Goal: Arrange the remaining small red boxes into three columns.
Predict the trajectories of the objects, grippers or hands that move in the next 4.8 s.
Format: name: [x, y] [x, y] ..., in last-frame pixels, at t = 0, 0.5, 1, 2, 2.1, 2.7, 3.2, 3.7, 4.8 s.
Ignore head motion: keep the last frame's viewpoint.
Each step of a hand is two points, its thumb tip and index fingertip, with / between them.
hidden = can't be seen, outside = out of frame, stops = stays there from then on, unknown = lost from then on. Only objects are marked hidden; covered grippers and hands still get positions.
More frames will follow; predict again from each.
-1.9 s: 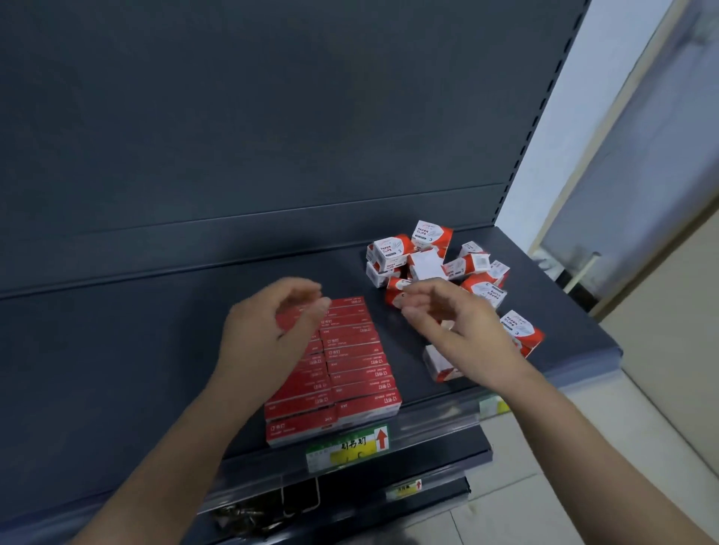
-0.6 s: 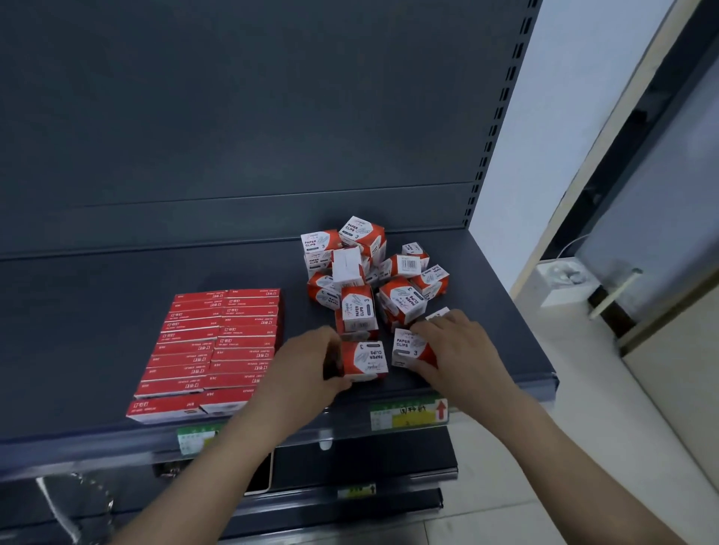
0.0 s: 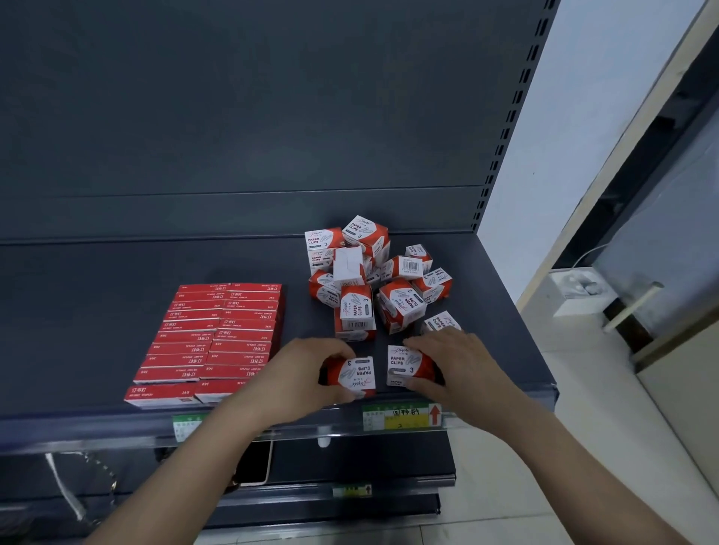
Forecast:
small red and white paper clip box: [351, 374] [336, 375] [344, 391] stops
small red and white paper clip box: [409, 365] [367, 342] [338, 364] stops
small red and white paper clip box: [442, 325] [442, 325] [445, 329] [394, 383] stops
small red and white paper clip box: [356, 307] [356, 307] [356, 307] [358, 298] [355, 298] [407, 361] [394, 361] stops
small red and white paper clip box: [401, 303] [401, 303] [401, 303] [403, 300] [405, 300] [454, 352] [445, 369] [440, 376] [440, 376]
small red and white paper clip box: hidden hidden hidden hidden hidden [398, 306] [398, 306] [395, 306] [452, 332]
small red and white paper clip box: [354, 333] [354, 333] [354, 333] [354, 333] [354, 333] [354, 333] [354, 333] [357, 319] [341, 321]
left hand: [358, 391]/[363, 354] [349, 402]/[351, 337] [347, 397]/[348, 356] [378, 297]/[342, 280] [370, 290]/[337, 278] [416, 372]/[419, 342] [399, 383]/[398, 345] [351, 318]/[346, 301] [341, 333]/[362, 296]
right hand: [394, 375]/[391, 329] [355, 356]/[351, 308] [420, 337]/[443, 300] [393, 307]/[418, 277] [390, 305]/[413, 281] [462, 352]/[441, 316] [431, 366]/[433, 349] [397, 307]/[401, 298] [449, 354]/[443, 324]

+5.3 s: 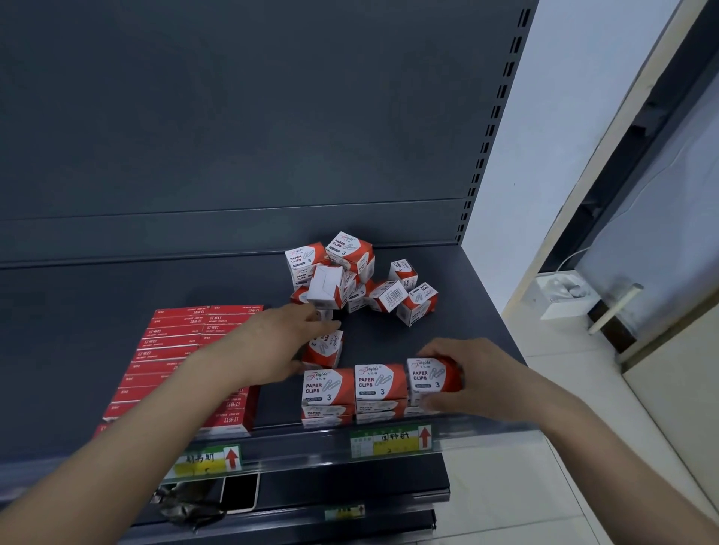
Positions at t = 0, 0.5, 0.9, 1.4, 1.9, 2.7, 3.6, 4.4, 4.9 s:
small red and white paper clip box: [324, 348] [315, 352] [310, 352] [312, 361] [314, 370] [314, 370] hidden hidden hidden
small red and white paper clip box: [386, 296] [387, 291] [367, 321] [334, 340] [326, 352] stops
small red and white paper clip box: [417, 303] [417, 303] [417, 303] [417, 303] [421, 308] [427, 315] [392, 336] stops
small red and white paper clip box: [326, 285] [326, 285] [326, 285] [326, 285] [326, 285] [320, 284] [336, 293] [379, 296] [389, 320]
left hand: [316, 360]/[349, 311] [305, 365]/[344, 319] [318, 360]/[316, 339] [308, 338]/[328, 324] [327, 318]/[320, 321] [337, 284]/[308, 283] [331, 290]/[332, 265] [370, 317]/[372, 279] [376, 332]/[395, 300]
right hand: [413, 402]/[409, 362] [369, 302]/[389, 267] [369, 327]/[362, 299] [341, 358]/[329, 328] [367, 323]/[360, 318] [403, 333]/[429, 306] [385, 320]/[397, 335] [380, 285]/[375, 292] [394, 308]/[397, 316]

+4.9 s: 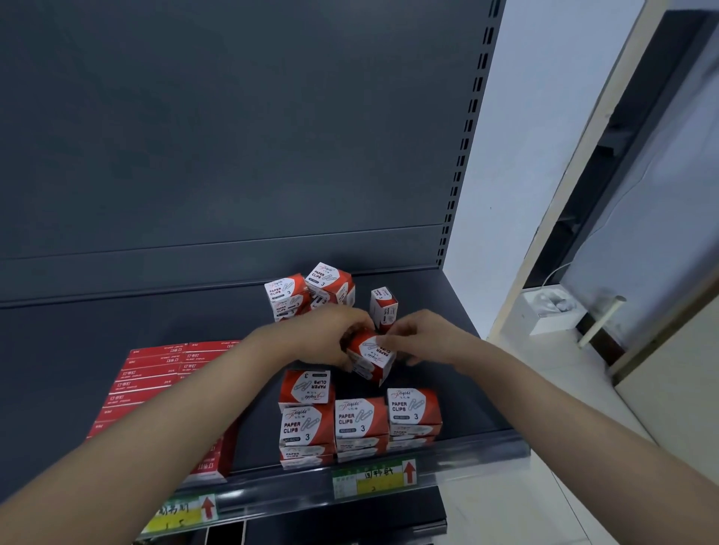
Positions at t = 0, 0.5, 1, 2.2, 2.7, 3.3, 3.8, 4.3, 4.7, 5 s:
small red and white paper clip box: [370, 351] [369, 363] [356, 383] stops
small red and white paper clip box: [383, 307] [383, 307] [383, 307] [401, 358] [401, 378] [405, 381] [405, 381] hidden hidden hidden
small red and white paper clip box: [329, 281] [329, 281] [329, 281] [337, 329] [342, 356] [358, 340] [411, 358] [402, 373] stops
left hand: [357, 363]/[376, 328] [338, 345]/[334, 352] [317, 381]/[315, 392] [357, 347]/[353, 300] [355, 382]/[365, 323] [372, 350]/[353, 298] [422, 368]/[418, 324] [374, 315]/[369, 301] [304, 302]/[292, 270] [287, 301]/[279, 277]
right hand: [374, 338]/[379, 344] [371, 346]/[364, 349] [353, 365]/[345, 372] [402, 376]/[393, 347] [392, 378]/[390, 356] [384, 319]/[375, 317] [418, 340]/[412, 346] [394, 327]/[391, 327] [334, 310]/[315, 291] [323, 318]/[307, 291]

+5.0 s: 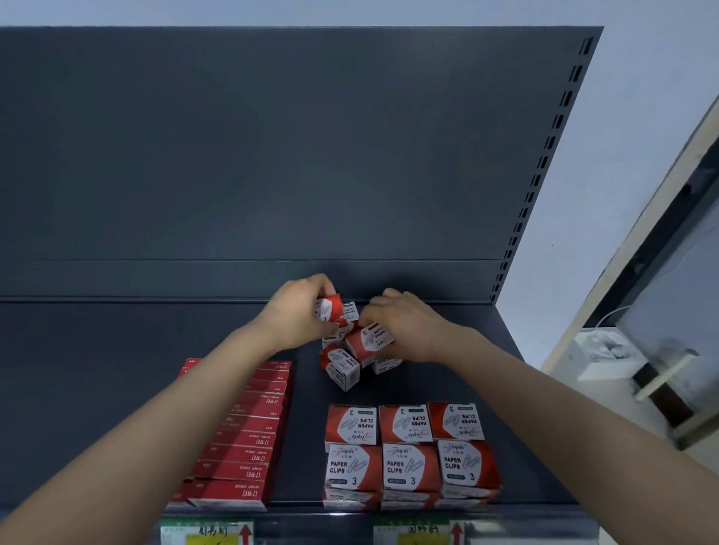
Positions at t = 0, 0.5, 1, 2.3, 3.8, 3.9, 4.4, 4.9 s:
small red and white paper clip box: [335, 310] [303, 393] [334, 399] [347, 402] hidden hidden hidden hidden
small red and white paper clip box: [370, 340] [395, 380] [408, 383] [354, 386] stops
small red and white paper clip box: [340, 366] [340, 366] [340, 366] [339, 338] [399, 335] [400, 336] [394, 321] [404, 385]
small red and white paper clip box: [387, 320] [387, 320] [387, 320] [382, 317] [402, 395] [402, 395] [402, 395] hidden
left hand: [338, 328]/[333, 301] [324, 398]/[310, 368] [328, 407]/[329, 378] [350, 352]/[332, 334] [417, 360]/[410, 321] [414, 359]/[407, 324] [398, 326]/[392, 319] [365, 381]/[354, 384]
right hand: [372, 348]/[358, 318] [391, 393]/[388, 366] [404, 394]/[400, 366] [376, 323]/[392, 320] [402, 328]/[398, 329] [404, 328]/[397, 330] [396, 346]/[395, 323] [403, 377]/[388, 372]

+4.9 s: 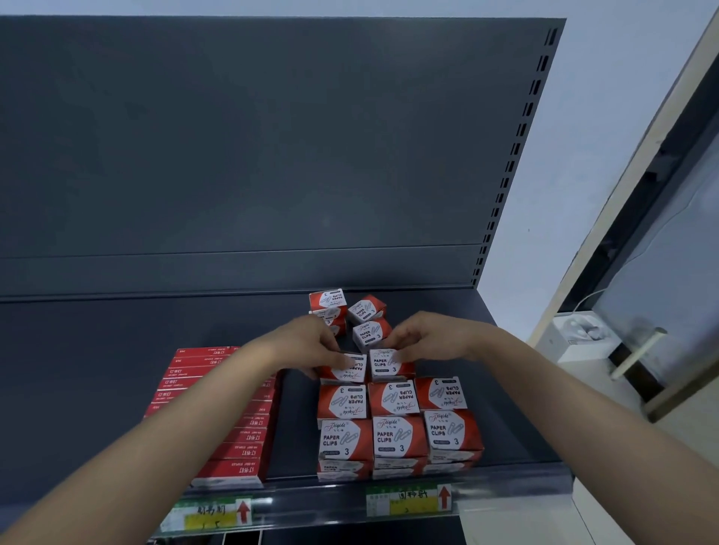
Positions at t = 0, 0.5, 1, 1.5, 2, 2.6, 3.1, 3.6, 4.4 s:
small red and white paper clip box: [372, 334] [372, 334] [373, 337] [391, 337] [377, 292] [407, 323] [432, 355] [432, 362] [432, 362]
small red and white paper clip box: [366, 309] [366, 309] [366, 309] [366, 309] [366, 309] [401, 334] [436, 368] hidden hidden
small red and white paper clip box: [327, 301] [327, 301] [333, 295] [328, 297] [325, 299] [338, 307] [344, 319] stops
small red and white paper clip box: [333, 323] [333, 323] [328, 326] [328, 326] [329, 327] [338, 335] [343, 343] stops
left hand: [354, 362]/[344, 365] [358, 354]/[335, 362] [340, 316]/[333, 290] [332, 323]/[330, 298] [323, 331]/[327, 304] [336, 337]/[337, 317] [351, 328]/[354, 318] [350, 327]/[345, 308] [339, 304]/[339, 321]
right hand: [390, 356]/[376, 352] [385, 343]/[377, 343] [378, 342]/[371, 318] [399, 347]/[386, 317] [391, 300]/[372, 277] [415, 346]/[404, 323] [424, 353]/[422, 356] [377, 329]/[371, 306] [351, 335]/[362, 308]

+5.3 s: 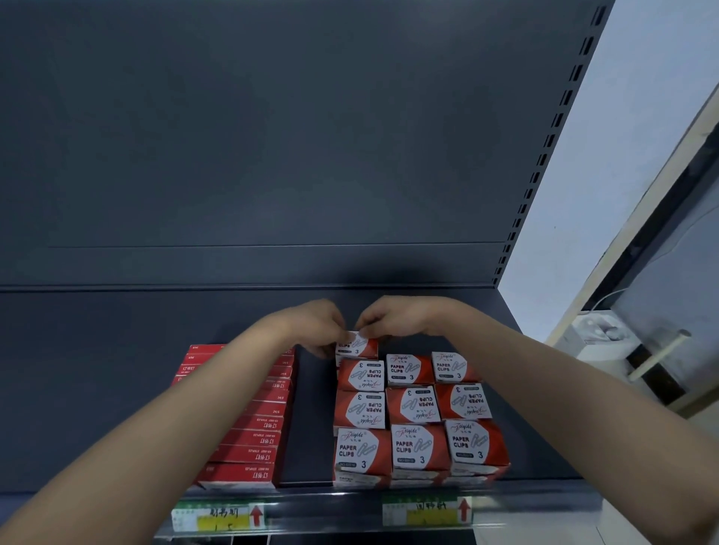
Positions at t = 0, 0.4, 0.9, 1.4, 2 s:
left hand: [354, 335]/[349, 344] [357, 311]/[338, 315] [338, 332]/[378, 362] [327, 355]/[373, 376] [343, 348]/[393, 373]
right hand: [360, 332]/[354, 336] [377, 304]/[373, 304] [477, 360]/[445, 382] [483, 365]/[448, 382] [471, 372]/[445, 386]

